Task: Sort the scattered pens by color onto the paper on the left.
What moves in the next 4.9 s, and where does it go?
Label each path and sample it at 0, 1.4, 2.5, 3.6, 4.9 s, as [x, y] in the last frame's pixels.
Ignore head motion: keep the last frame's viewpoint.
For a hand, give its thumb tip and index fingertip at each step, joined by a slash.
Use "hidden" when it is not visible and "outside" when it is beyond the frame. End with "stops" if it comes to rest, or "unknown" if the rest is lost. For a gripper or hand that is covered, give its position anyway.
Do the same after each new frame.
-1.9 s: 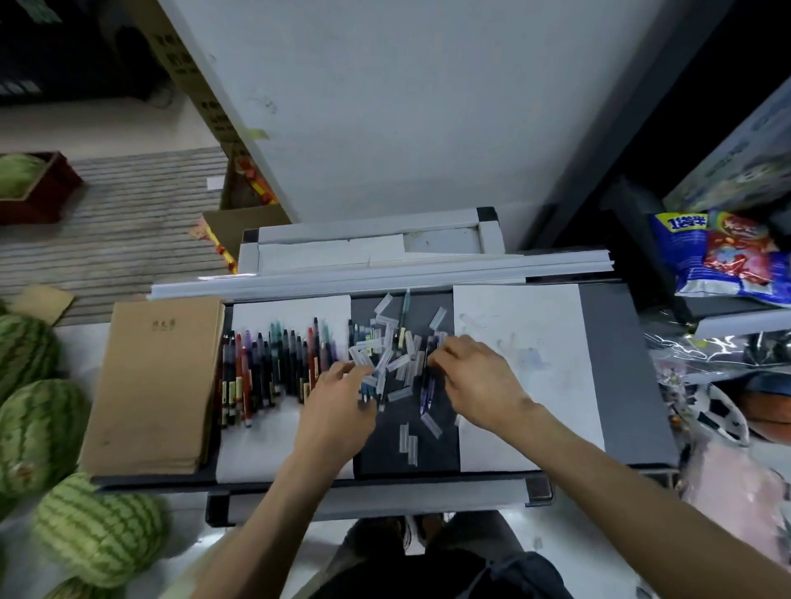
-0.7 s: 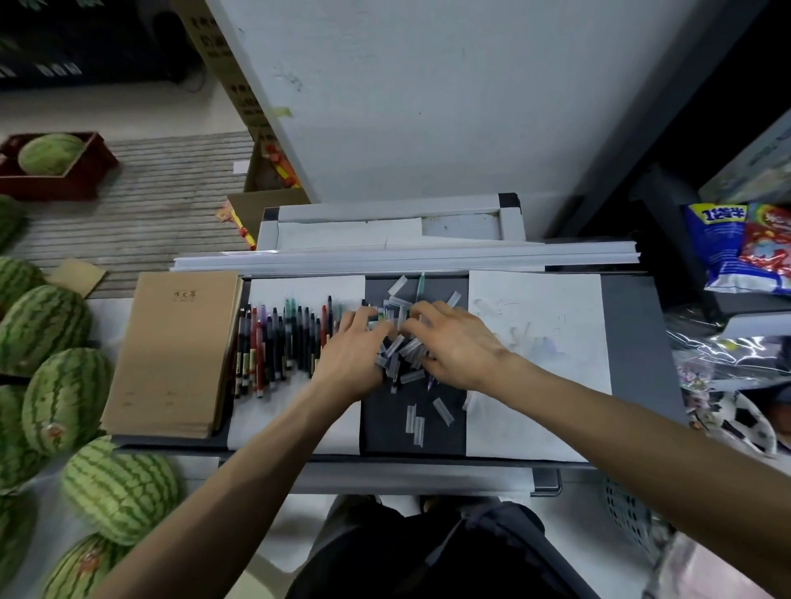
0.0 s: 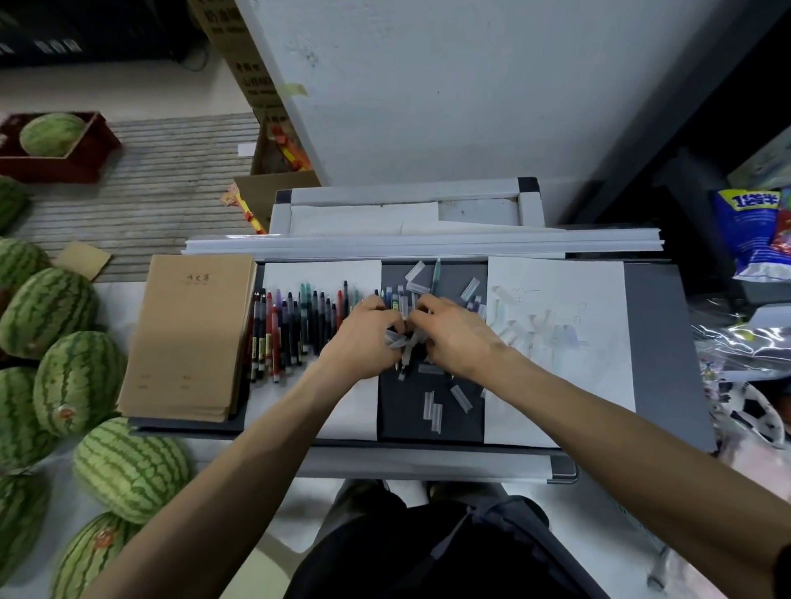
clear pen cap: [461, 398] [461, 398] [461, 397] [574, 358] hidden
small bunch of clear pen caps: [433, 411] [433, 411] [434, 410] [495, 351] hidden
left hand: [400, 349]/[400, 336] [496, 338]/[503, 337] [439, 412]/[430, 382] [488, 363]/[497, 354] [411, 353]/[403, 358]
right hand: [432, 341]/[415, 322] [584, 332]/[571, 329] [458, 403]/[478, 376] [576, 359]/[577, 347] [454, 375]/[448, 365]

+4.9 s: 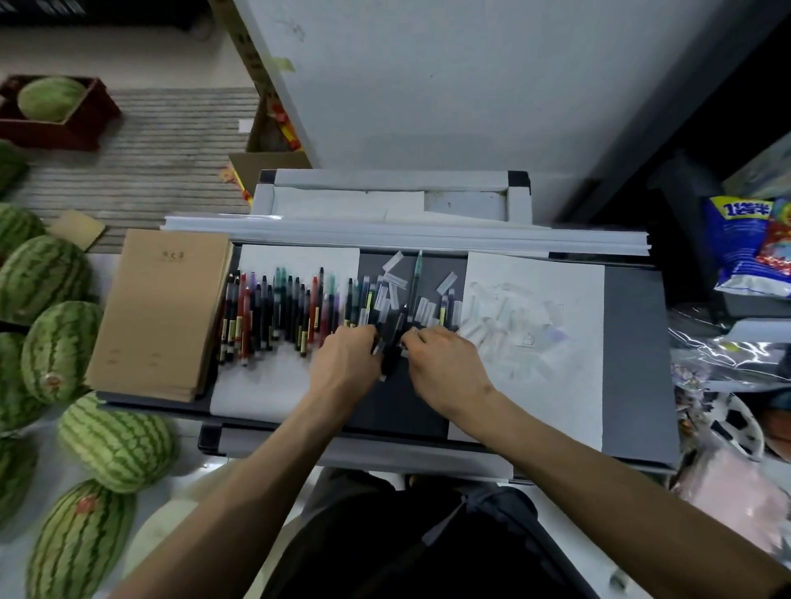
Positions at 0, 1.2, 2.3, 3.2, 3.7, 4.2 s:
left hand: [380, 345]/[372, 349] [430, 311]/[417, 320] [381, 312]/[384, 285] [383, 318]/[386, 307] [374, 336]/[380, 318] [394, 337]/[403, 321]
right hand: [422, 370]/[416, 359] [535, 319]/[538, 320] [459, 318]/[454, 296] [492, 322]/[498, 301] [422, 334]/[417, 301] [441, 326]/[443, 302]

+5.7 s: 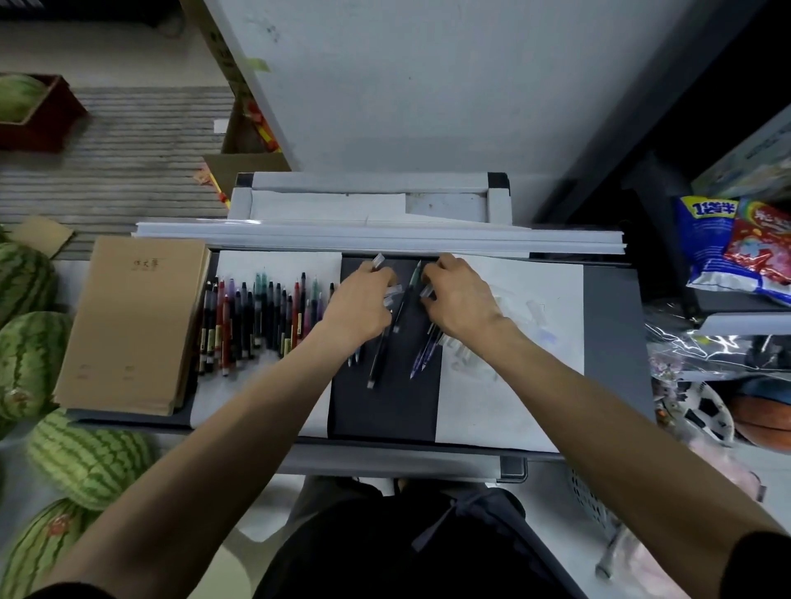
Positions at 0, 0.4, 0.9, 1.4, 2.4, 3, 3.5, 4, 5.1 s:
left hand: [379, 310]/[389, 287] [378, 306]/[377, 302] [367, 316]/[358, 317] [367, 323]/[358, 333] [456, 332]/[452, 314] [320, 359]/[318, 355] [311, 349]/[314, 344] [307, 372]/[309, 364] [287, 359]/[286, 354]
right hand: [429, 297]/[431, 280] [398, 269]/[395, 249] [374, 267]/[369, 265] [417, 247]/[416, 253] [506, 326]/[508, 320] [409, 342]/[413, 336] [382, 334]/[375, 325] [379, 330]/[353, 329] [363, 309]/[355, 311]

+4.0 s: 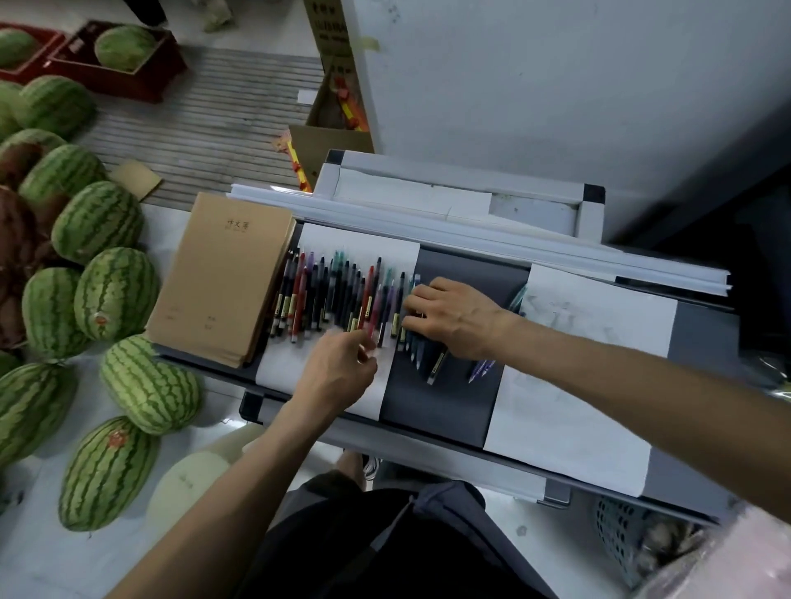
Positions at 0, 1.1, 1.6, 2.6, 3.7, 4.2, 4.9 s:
black pen: [439, 362] [439, 362] [439, 362] hidden [452, 343] [413, 332] [390, 319]
bunch of blue pens: [415, 333] [413, 321] [455, 297] [597, 407] [519, 354] [488, 369] [480, 361]
purple pen: [480, 367] [480, 367] [480, 367] [480, 367] [480, 367] [480, 367] [467, 355]
left hand: [371, 355]/[373, 347] [355, 340]/[353, 334] [380, 344]/[386, 319] [556, 361]/[563, 330] [442, 365]/[430, 363] [409, 347]/[418, 359] [387, 340]/[401, 343]
right hand: [446, 328]/[421, 322] [435, 304]/[425, 305] [448, 298]/[458, 297] [575, 379]/[566, 389] [524, 354]/[511, 339] [499, 349]/[468, 335] [487, 338]/[489, 337]

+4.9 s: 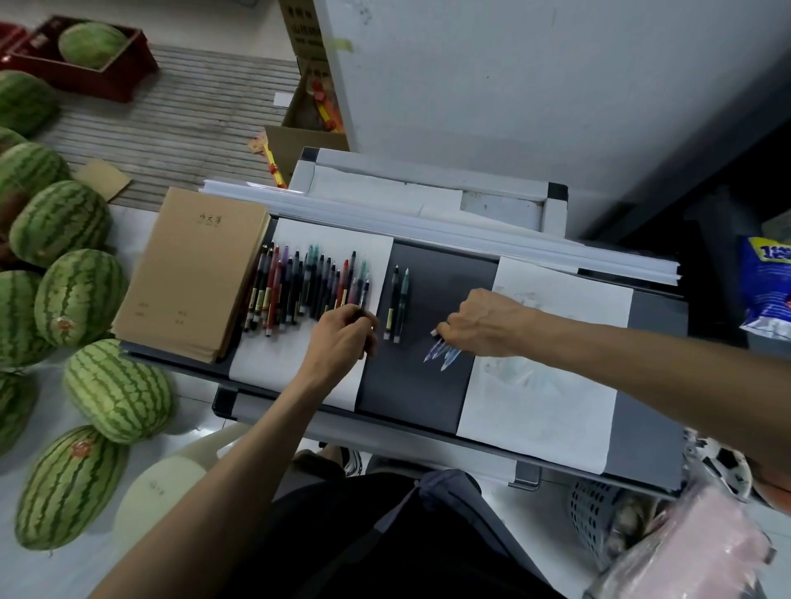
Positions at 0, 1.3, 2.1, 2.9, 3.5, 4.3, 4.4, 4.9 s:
black pen: [362, 306] [374, 286] [383, 303] [378, 318] hidden hidden hidden hidden
bunch of blue pens: [452, 350] [491, 333] [447, 323] [433, 306] [418, 288] [388, 291] [378, 290] [360, 290]
purple pen: [440, 345] [479, 319] [443, 308] [418, 280] hidden hidden hidden hidden
pair of green and black pens: [397, 303] [397, 303] [381, 295] [382, 308] [369, 284] [317, 279] stops
left hand: [361, 330]/[375, 332] [381, 291]/[377, 300] [391, 294]/[375, 307] [388, 294]/[391, 308] [376, 282]/[376, 291] [312, 286]/[304, 284] [306, 284]/[300, 280] [311, 282]/[298, 265]
right hand: [458, 327]/[460, 326] [469, 303]/[464, 311] [425, 294]/[422, 310] [415, 284]/[418, 314] [399, 285]/[426, 298] [375, 289]/[373, 308] [365, 286]/[365, 302] [349, 286]/[364, 299]

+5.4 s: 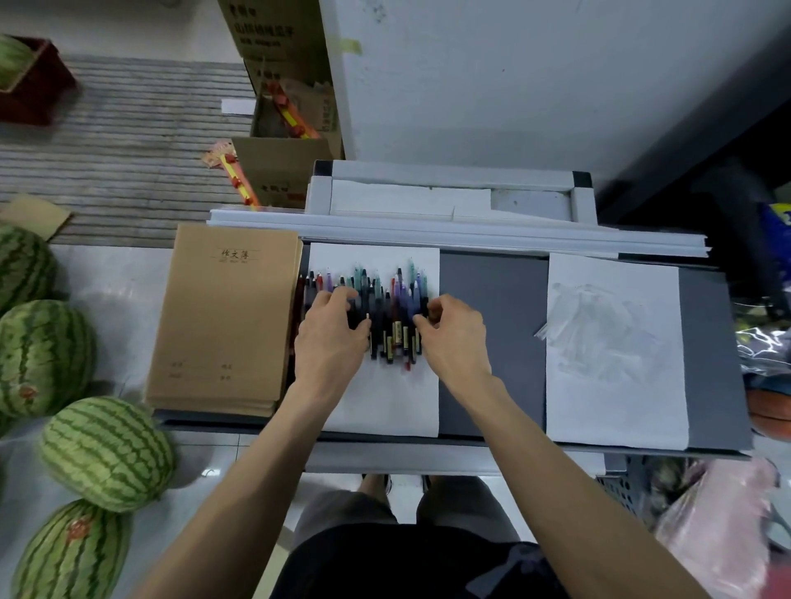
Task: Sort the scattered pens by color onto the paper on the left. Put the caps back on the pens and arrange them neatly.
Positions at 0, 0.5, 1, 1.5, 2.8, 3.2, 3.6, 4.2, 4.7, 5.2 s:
pile of clear pen caps: [601, 333] [601, 333] [601, 333] [601, 333] [610, 344] [609, 345] [603, 349] [614, 344] stops
left hand: [366, 315]/[354, 291] [356, 333]/[356, 305] [425, 343]/[429, 325] [556, 341]/[560, 308] [597, 327]/[597, 290] [587, 356]/[602, 308] [564, 387]/[593, 326] [574, 373]/[598, 327] [554, 357]/[552, 330] [419, 352]/[416, 343]
right hand: [420, 314]/[430, 309] [414, 323]/[425, 326] [469, 347]/[474, 325] [616, 361]/[622, 330] [616, 394]/[643, 318] [612, 389]/[634, 319] [618, 390]/[629, 321] [623, 387]/[634, 317] [607, 349]/[610, 318] [475, 358]/[482, 328]

